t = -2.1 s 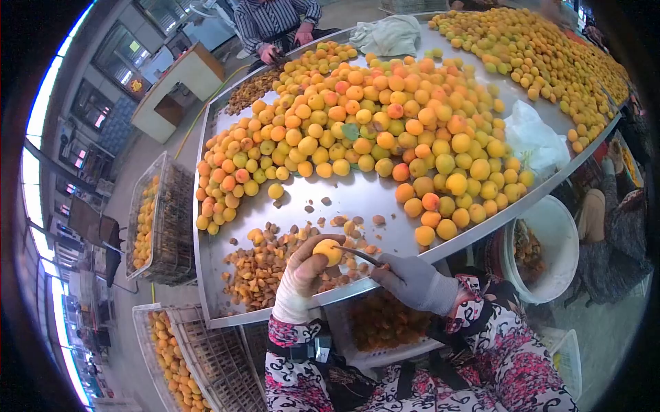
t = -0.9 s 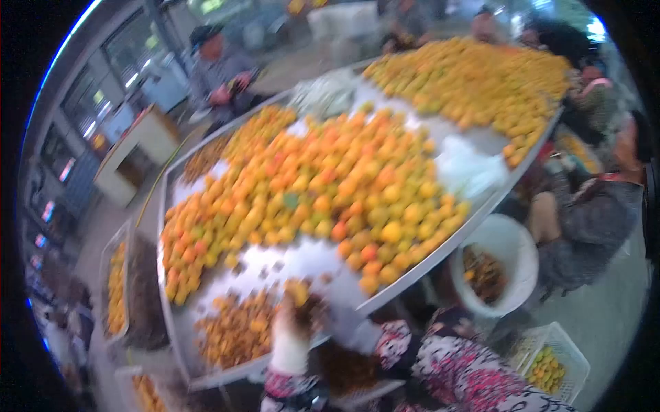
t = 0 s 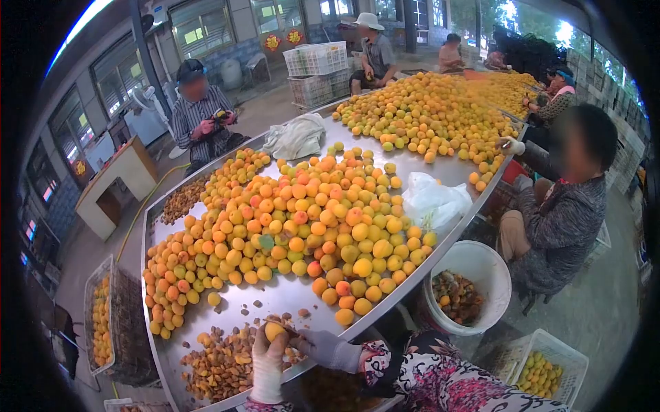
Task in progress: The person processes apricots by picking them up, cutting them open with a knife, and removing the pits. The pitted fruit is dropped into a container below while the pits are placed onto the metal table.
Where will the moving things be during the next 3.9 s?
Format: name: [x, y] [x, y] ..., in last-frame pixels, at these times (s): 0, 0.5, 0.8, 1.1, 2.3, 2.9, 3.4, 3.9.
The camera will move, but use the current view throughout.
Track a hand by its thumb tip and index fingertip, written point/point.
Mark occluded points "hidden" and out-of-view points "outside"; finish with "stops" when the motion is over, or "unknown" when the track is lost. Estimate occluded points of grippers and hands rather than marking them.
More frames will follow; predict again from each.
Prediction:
curved knife with red handle and scoop end: [297, 335] [297, 339] [296, 339] [294, 342] [312, 313] [304, 340] [303, 362] [339, 283]
yellow-orange apricot: [275, 331] [273, 330] [278, 328] [280, 330] [304, 334] [273, 335] [269, 336] [306, 340]
left hand: [282, 334]/[280, 322] [271, 327]/[268, 317] [266, 326]/[277, 320] [274, 330]/[276, 324] [302, 339]/[293, 319] [258, 332]/[272, 320] [255, 337]/[272, 319] [291, 335]/[308, 322]
right hand: [294, 346]/[296, 343] [292, 346]/[299, 344] [293, 345]/[301, 341] [289, 346]/[294, 347] [300, 318]/[301, 331] [292, 351]/[293, 349] [306, 378]/[303, 370] [325, 277]/[328, 296]

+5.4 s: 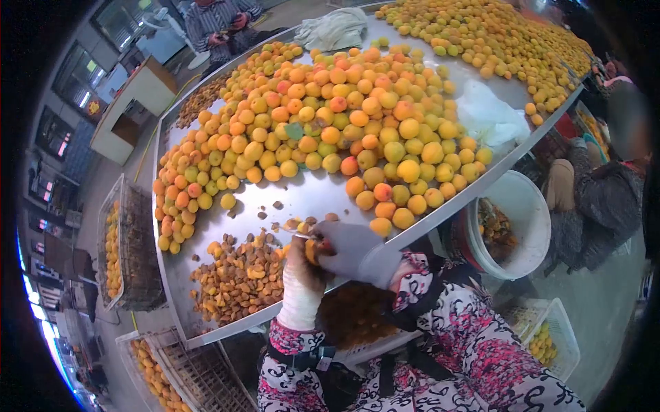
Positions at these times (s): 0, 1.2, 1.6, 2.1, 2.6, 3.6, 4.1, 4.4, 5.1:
curved knife with red handle and scoop end: [322, 242] [362, 219] [351, 222] [340, 229] [332, 254] [326, 256] [325, 253] [328, 250] [322, 253]
yellow apricot: [381, 227] [349, 229] [321, 242] [311, 243] [277, 241] [295, 235] [296, 236] stops
left hand: [296, 233]/[317, 219] [334, 260]/[332, 240] [328, 257]/[311, 223] [316, 254]/[305, 224] [282, 250]/[275, 223] [283, 239]/[307, 229] [304, 243]/[301, 223] [301, 241]/[290, 221] [282, 233]/[302, 227]
right hand: [318, 252]/[322, 237] [359, 232]/[369, 222] [330, 230]/[340, 249] [323, 231]/[325, 251] [327, 265]/[338, 258] [318, 266]/[323, 256] [317, 261]/[317, 251] [321, 259]/[325, 257] [315, 262]/[319, 242]

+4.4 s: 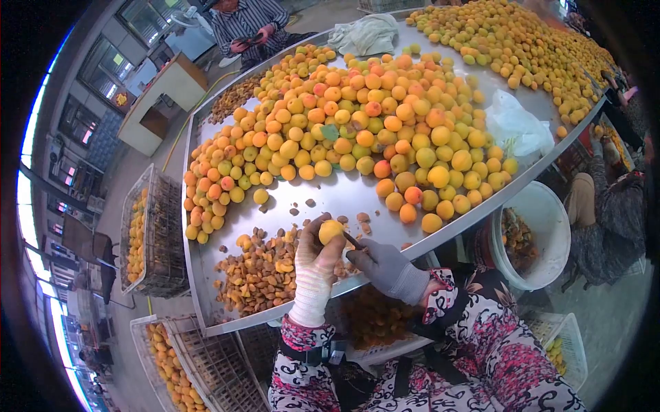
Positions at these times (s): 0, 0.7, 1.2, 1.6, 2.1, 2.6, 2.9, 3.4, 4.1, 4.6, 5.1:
curved knife with red handle and scoop end: [360, 247] [354, 249] [349, 252] [351, 252] [370, 233] [378, 212] [367, 211] [351, 237] [365, 218] [370, 221] [350, 256]
yellow apricot: [331, 232] [335, 234] [334, 233] [334, 235] [320, 238] [362, 242] [360, 242] [355, 241] [350, 240] [331, 241] [312, 242]
left hand: [336, 236]/[325, 217] [318, 227]/[336, 223] [318, 228]/[331, 225] [321, 228]/[334, 225] [316, 240]/[313, 223] [378, 248]/[359, 223] [358, 237]/[349, 218] [363, 247]/[363, 232] [342, 234]/[343, 222] [316, 236]/[334, 222] [283, 231]/[315, 220]
right hand: [353, 255]/[356, 254] [347, 257]/[351, 239] [342, 258]/[337, 261] [343, 257]/[341, 272] [348, 242]/[351, 247] [362, 212]/[357, 218] [349, 212]/[358, 216] [338, 236]/[352, 232] [346, 221]/[359, 235] [365, 215]/[358, 230] [337, 272]/[350, 267]

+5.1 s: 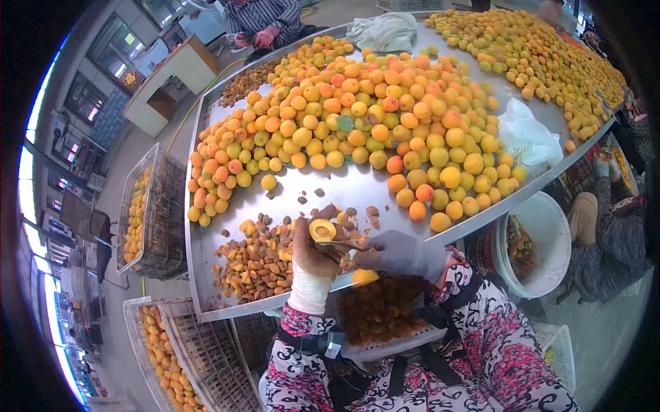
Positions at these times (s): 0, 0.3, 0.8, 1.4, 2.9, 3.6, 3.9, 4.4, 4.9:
curved knife with red handle and scoop end: [362, 248] [418, 177] [419, 191] [431, 178] [414, 185] [364, 222] [369, 220] [381, 231] [367, 230]
yellow apricot: [323, 231] [355, 244] [377, 248] [371, 257] [371, 259] hidden hidden hidden hidden
left hand: [295, 218]/[327, 208] [338, 225]/[364, 224] [367, 227]/[388, 228] [367, 232]/[387, 247] [367, 238]/[384, 242] [334, 219]/[348, 216] [346, 223]/[354, 216] [359, 222]/[363, 221] [341, 217]/[356, 220]
right hand: [348, 263]/[359, 259] [396, 171]/[392, 202] [380, 195]/[377, 197] [420, 164]/[416, 203] [381, 191]/[386, 215] [340, 227]/[339, 239] [353, 229]/[343, 238] [363, 231]/[356, 244] [352, 239]/[347, 241]

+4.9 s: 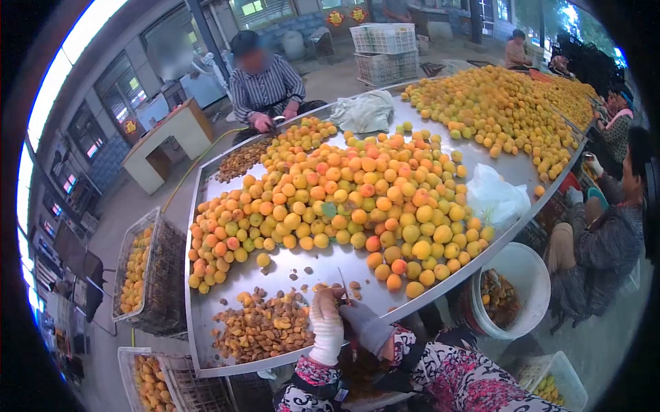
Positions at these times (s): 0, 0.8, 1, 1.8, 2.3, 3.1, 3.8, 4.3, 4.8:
curved knife with red handle and scoop end: [349, 301] [347, 299] [345, 301] [356, 295] [380, 269] [443, 242] [440, 246] [369, 294] [352, 293]
yellow apricot: hidden hidden hidden [299, 313] [366, 351] hidden hidden hidden hidden
red-blushed apricot: [399, 267] [399, 267] [399, 267] [399, 267] [399, 267] [399, 267] [392, 267] [343, 296] [328, 308]
left hand: [326, 292]/[339, 293] [331, 295]/[340, 297] [335, 296]/[341, 296] [287, 291]/[301, 299] [375, 356]/[377, 346] [293, 333]/[290, 325] [399, 275]/[391, 255] [353, 302]/[338, 282] [332, 313]/[335, 295]
right hand: [336, 309]/[332, 311] [335, 312]/[330, 315] [333, 309]/[329, 312] [344, 309]/[346, 300] [363, 279]/[361, 285] [431, 241]/[427, 245] [428, 246]/[425, 252] [359, 290]/[352, 299] [351, 298]/[348, 308]

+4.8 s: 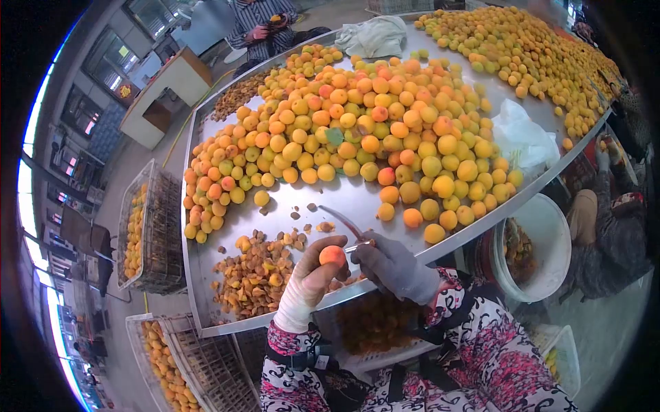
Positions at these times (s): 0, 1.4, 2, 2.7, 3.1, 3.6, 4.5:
curved knife with red handle and scoop end: [362, 239] [358, 251] [357, 253] [355, 251] [367, 256] [374, 246] [377, 280]
red-blushed apricot: [332, 257] [323, 237] [329, 236] [341, 240] [322, 241] [324, 242] [382, 312]
left hand: [336, 265]/[340, 241] [312, 238]/[328, 222] [321, 230]/[331, 219] [331, 248]/[344, 228] [319, 241]/[322, 221] [321, 243]/[323, 223] [358, 313]/[358, 294]
right hand: [360, 247]/[357, 258] [351, 261]/[359, 256] [350, 261]/[353, 255] [347, 255]/[344, 262] [363, 265]/[376, 261] [367, 256]/[380, 251] [369, 301]/[376, 291]

